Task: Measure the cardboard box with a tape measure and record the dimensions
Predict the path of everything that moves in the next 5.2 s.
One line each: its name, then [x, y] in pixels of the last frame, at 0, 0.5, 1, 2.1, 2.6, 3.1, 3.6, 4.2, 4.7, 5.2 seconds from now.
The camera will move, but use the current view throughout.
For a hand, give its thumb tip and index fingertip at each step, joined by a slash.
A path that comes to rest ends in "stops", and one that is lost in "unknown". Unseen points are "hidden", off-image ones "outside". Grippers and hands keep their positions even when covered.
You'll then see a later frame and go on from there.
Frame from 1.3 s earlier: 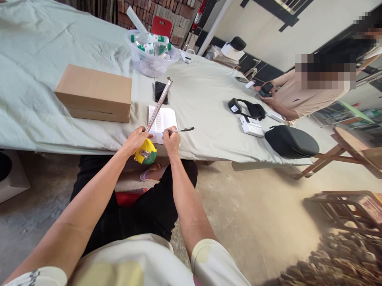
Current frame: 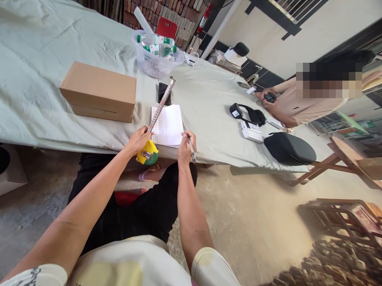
yellow and green tape measure: [147, 153] [147, 154] [147, 153] [123, 157] [84, 125] [93, 128] [116, 167] [127, 167] [128, 165] [76, 164]
ballpoint pen: [192, 149] [183, 152] [177, 149] [164, 116] [153, 114] [158, 109] [155, 118] [154, 119] [155, 118] [158, 113]
brown cardboard box: [100, 92] [100, 92] [100, 92] [100, 92] [109, 90] [120, 95] [119, 94] stops
left hand: [151, 136]/[150, 136] [154, 135]/[151, 137] [154, 135]/[150, 137] [121, 132]/[118, 132] [72, 104]/[69, 100] [86, 107]/[83, 102] [119, 139]/[113, 140] [129, 143]/[124, 143] [130, 142]/[126, 143] [96, 148]/[91, 148]
right hand: [186, 135]/[184, 132] [180, 140]/[179, 137] [175, 142]/[174, 136] [153, 103]/[153, 101] [142, 102]/[142, 102] [150, 98]/[149, 100] [143, 108]/[148, 100] [144, 109]/[147, 102] [145, 107]/[147, 103] [147, 103]/[147, 106]

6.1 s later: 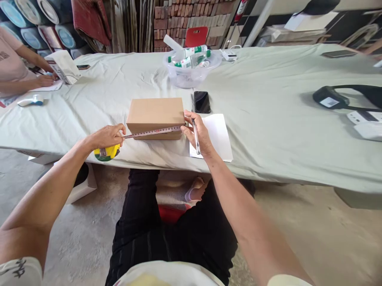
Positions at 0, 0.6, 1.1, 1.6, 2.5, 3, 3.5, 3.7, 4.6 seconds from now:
yellow and green tape measure: [107, 151] [107, 140] [109, 144] [115, 175] [150, 200] [150, 202] [150, 202] [151, 203] [152, 205]
ballpoint pen: [196, 136] [193, 134] [193, 134] [199, 131] [185, 131] [186, 134] [182, 133] stops
left hand: [120, 141]/[127, 136] [122, 132]/[127, 129] [124, 135]/[128, 133] [130, 159]/[128, 161] [155, 175]/[153, 176] [154, 177]/[152, 178] stops
right hand: [180, 128]/[182, 116] [180, 130]/[180, 123] [179, 128]/[180, 123] [188, 118]/[183, 111] [174, 125]/[172, 118] [175, 126]/[173, 122] [170, 129]/[170, 120] [171, 126]/[171, 122] [171, 125]/[171, 121]

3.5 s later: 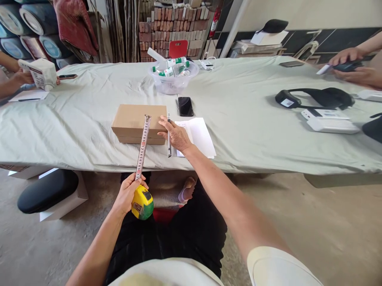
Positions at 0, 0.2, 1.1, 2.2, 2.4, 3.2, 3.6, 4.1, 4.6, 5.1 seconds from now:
yellow and green tape measure: [142, 203] [143, 203] [143, 205] [153, 174] [155, 170] [154, 172] [143, 188] [161, 172] [177, 170] [178, 170]
ballpoint pen: [169, 136] [170, 137] [168, 135] [163, 104] [164, 101] [162, 103] [173, 129] [189, 139] [216, 157] [212, 149]
brown cardboard box: [140, 124] [139, 126] [137, 124] [134, 112] [135, 110] [134, 111] [135, 118] stops
left hand: [145, 178]/[143, 180] [145, 177]/[144, 179] [145, 179]/[144, 181] [151, 155]/[150, 155] [151, 154]/[151, 152] [152, 154]/[153, 153] [140, 165]/[143, 165] [163, 152]/[165, 152] [181, 153]/[181, 154] [180, 153]/[179, 153]
right hand: [157, 133]/[157, 124] [158, 130]/[158, 126] [159, 129]/[158, 125] [148, 96]/[154, 101] [148, 94]/[155, 98] [150, 96]/[154, 99] [162, 115]/[160, 114] unknown

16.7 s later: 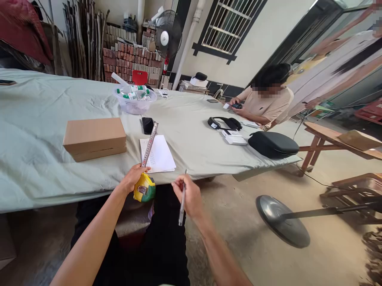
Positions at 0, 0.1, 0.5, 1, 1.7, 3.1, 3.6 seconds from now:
yellow and green tape measure: hidden [145, 187] [143, 188] [116, 201] [109, 193] [117, 191] [119, 193]
ballpoint pen: [183, 199] [179, 214] [183, 202] [137, 134] [128, 140] [125, 149] [125, 151]
right hand: [174, 187]/[175, 188] [179, 200]/[177, 201] [174, 180]/[174, 178] [125, 124]/[129, 123] [119, 133]/[122, 129] [118, 139]/[122, 132] [118, 140]/[122, 133]

